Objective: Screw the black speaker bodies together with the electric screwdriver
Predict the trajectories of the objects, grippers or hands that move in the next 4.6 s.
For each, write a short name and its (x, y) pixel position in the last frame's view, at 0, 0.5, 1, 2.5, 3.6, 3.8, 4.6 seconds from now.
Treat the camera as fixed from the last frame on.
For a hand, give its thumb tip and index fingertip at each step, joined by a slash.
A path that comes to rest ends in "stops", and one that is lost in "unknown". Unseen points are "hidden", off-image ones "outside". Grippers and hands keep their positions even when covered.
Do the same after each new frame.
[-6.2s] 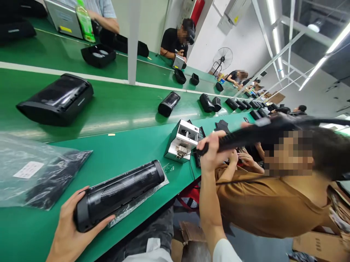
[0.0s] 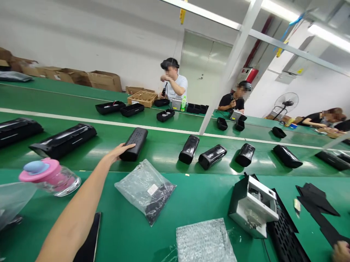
black electric screwdriver: hidden outside outside outside outside outside (311, 197)
black speaker body: hidden (155, 149) (196, 221) (185, 238) (192, 245) (191, 243) (200, 237)

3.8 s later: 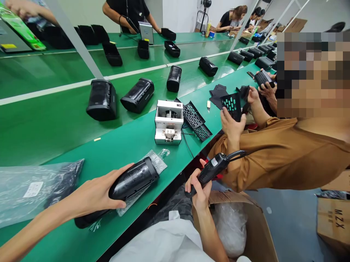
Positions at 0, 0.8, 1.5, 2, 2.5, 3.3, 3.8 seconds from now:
black electric screwdriver: (209, 172) (182, 91) (117, 89) (134, 131) (154, 144) (177, 95) (109, 100)
black speaker body: (120, 191) (118, 185) (120, 187) (122, 188) (137, 180) (114, 195) (118, 195)
left hand: (118, 193)/(130, 163) (127, 190)/(131, 170) (128, 192)/(136, 173) (129, 195)/(140, 173) (140, 196)/(142, 174) (132, 199)/(142, 184) (130, 199)/(144, 187)
right hand: (194, 175)/(202, 159) (158, 103)/(170, 100) (78, 120)/(98, 83) (110, 140)/(125, 126) (131, 147)/(149, 147) (154, 107)/(167, 105) (77, 142)/(96, 112)

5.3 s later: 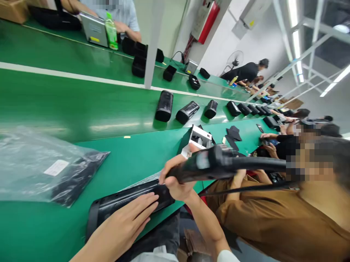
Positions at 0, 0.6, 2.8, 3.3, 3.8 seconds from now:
black electric screwdriver: (202, 166) (222, 142) (258, 151) (220, 141) (156, 132)
right hand: (180, 173)/(177, 162) (205, 144)/(213, 145) (232, 144)/(220, 144) (204, 143)/(211, 146) (11, 211)/(65, 201)

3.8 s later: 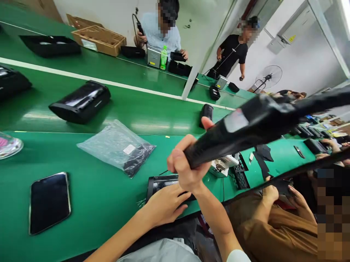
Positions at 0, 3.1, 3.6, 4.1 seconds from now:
black electric screwdriver: (235, 131) (281, 190) (301, 188) (323, 185)
left hand: (184, 205)/(190, 196) (179, 191)/(186, 177) (180, 193)/(187, 181) (179, 190)/(191, 177)
right hand: (175, 153)/(181, 158) (231, 180)/(244, 164) unknown

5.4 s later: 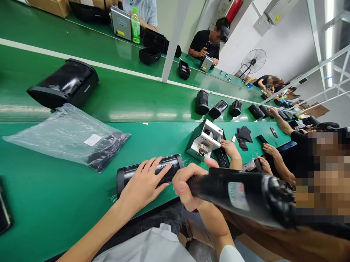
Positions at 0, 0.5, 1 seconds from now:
black electric screwdriver: hidden (202, 188) (292, 156)
left hand: (162, 178)/(168, 165) (166, 188)/(171, 169) (156, 178)/(166, 165)

